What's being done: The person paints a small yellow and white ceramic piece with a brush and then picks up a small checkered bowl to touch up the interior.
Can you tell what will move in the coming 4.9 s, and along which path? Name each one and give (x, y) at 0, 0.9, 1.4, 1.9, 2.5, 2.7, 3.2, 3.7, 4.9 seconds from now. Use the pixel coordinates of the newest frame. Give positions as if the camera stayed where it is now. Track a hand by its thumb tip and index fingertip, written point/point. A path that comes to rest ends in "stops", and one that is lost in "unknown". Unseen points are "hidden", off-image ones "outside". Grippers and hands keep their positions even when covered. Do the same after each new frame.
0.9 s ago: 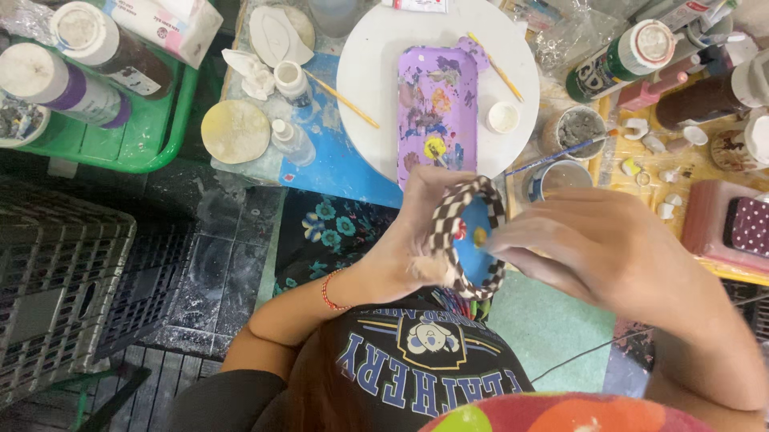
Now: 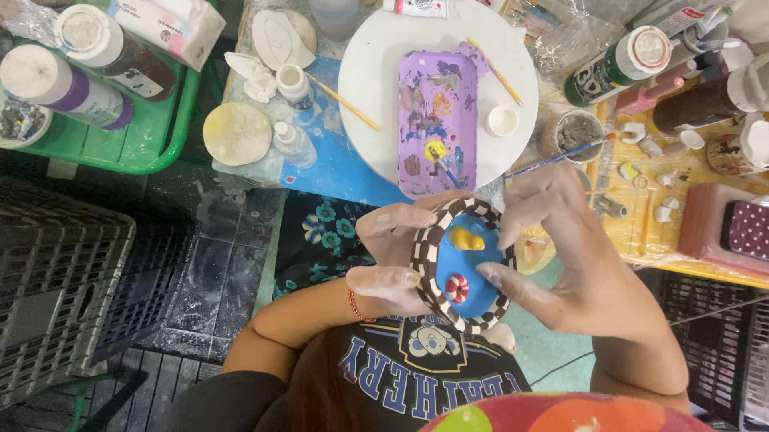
small checkered bowl with blue interior: (465, 264) (471, 289) (471, 287) (469, 285) (470, 286) (472, 285) (470, 283) (466, 283) (464, 272)
left hand: (488, 305)/(417, 208) (443, 344)/(490, 237) (443, 315)/(449, 230) (423, 304)/(486, 232) (450, 334)/(476, 232) (436, 338)/(472, 227) (398, 284)/(455, 227) (410, 304)/(459, 233) (481, 340)/(404, 241)
right hand: (487, 273)/(513, 242) (495, 284)/(488, 201) (495, 281)/(489, 203) (491, 277)/(488, 205) (493, 277)/(488, 206) (491, 276)/(489, 207) (495, 276)/(488, 207) (493, 277)/(486, 210) (505, 274)/(517, 207)

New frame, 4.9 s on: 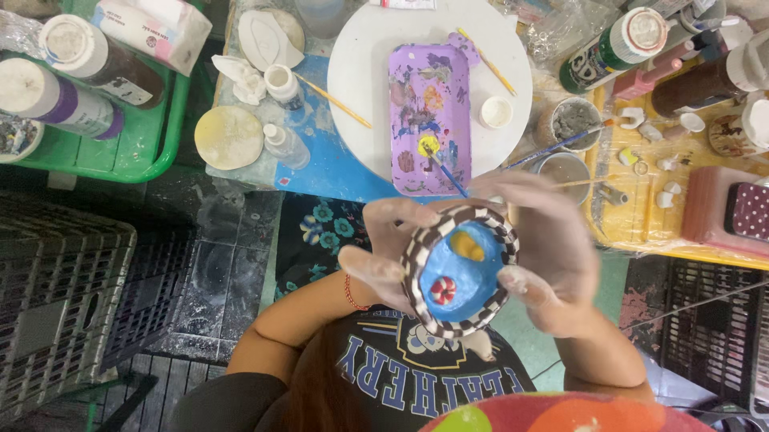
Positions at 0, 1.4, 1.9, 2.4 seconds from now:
left hand: (481, 335)/(397, 238) (477, 344)/(420, 230) stops
right hand: (500, 268)/(509, 199) (501, 240)/(515, 237) (500, 246)/(516, 235) (503, 241)/(519, 243)

